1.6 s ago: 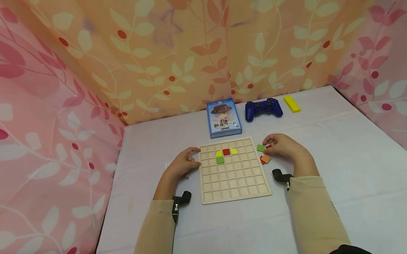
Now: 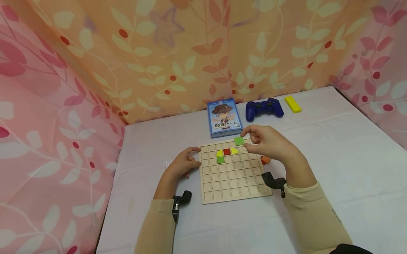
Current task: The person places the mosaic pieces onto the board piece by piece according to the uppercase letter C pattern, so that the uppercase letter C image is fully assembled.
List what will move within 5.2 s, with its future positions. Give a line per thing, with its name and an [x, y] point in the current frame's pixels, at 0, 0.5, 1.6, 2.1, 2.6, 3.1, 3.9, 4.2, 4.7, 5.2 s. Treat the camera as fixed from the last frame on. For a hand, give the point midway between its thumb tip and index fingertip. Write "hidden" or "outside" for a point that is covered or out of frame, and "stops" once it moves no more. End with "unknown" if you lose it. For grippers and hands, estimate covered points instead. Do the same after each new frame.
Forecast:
green square mosaic tile: [239, 141] [221, 159] [222, 167] stops
red quarter-circle mosaic tile: [263, 163] [263, 163] [263, 163] [263, 163] [263, 163] [263, 163] [263, 163] [263, 163] [265, 159] [266, 150]
right hand: [243, 143] [225, 160] [228, 168] [225, 167] [220, 162] [238, 144] [265, 157] [269, 152] [266, 162] [269, 154]

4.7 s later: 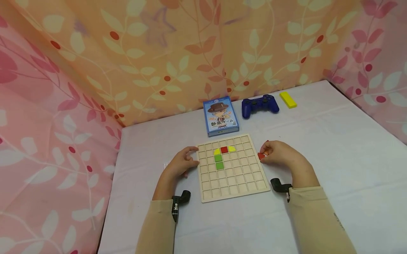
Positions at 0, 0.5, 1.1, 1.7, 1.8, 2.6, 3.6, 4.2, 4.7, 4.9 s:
red quarter-circle mosaic tile: [261, 156] [263, 147] [238, 152] [222, 165] [220, 167] [222, 173] stops
right hand: [262, 159] [265, 150] [241, 156] [223, 169] [221, 170] [222, 174] [223, 163] [241, 150] [261, 144] [267, 147]

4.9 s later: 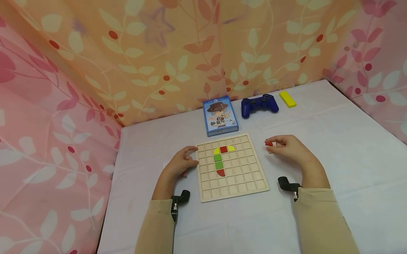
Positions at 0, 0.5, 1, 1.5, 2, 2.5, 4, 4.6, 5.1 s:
orange square mosaic tile: [270, 152] [270, 150] [270, 149] [262, 143] [247, 148] [232, 158] [228, 171] stops
right hand: [266, 146] [272, 150] [273, 150] [265, 144] [249, 149] [234, 160] [228, 172] [225, 165] [235, 154]

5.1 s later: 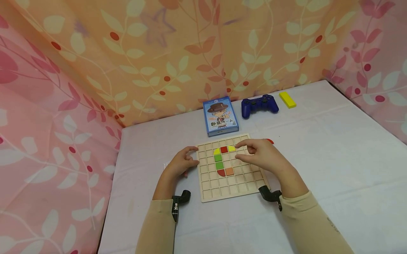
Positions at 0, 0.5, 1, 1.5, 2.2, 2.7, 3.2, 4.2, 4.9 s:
red quarter-circle mosaic tile: [270, 141] [270, 141] [270, 141] [269, 142] [267, 139] [264, 143] [265, 142] [264, 137] [245, 149]
right hand: [235, 154] [248, 146] [258, 143] [269, 142] [270, 138] [267, 139] [263, 142] [263, 139] [243, 151]

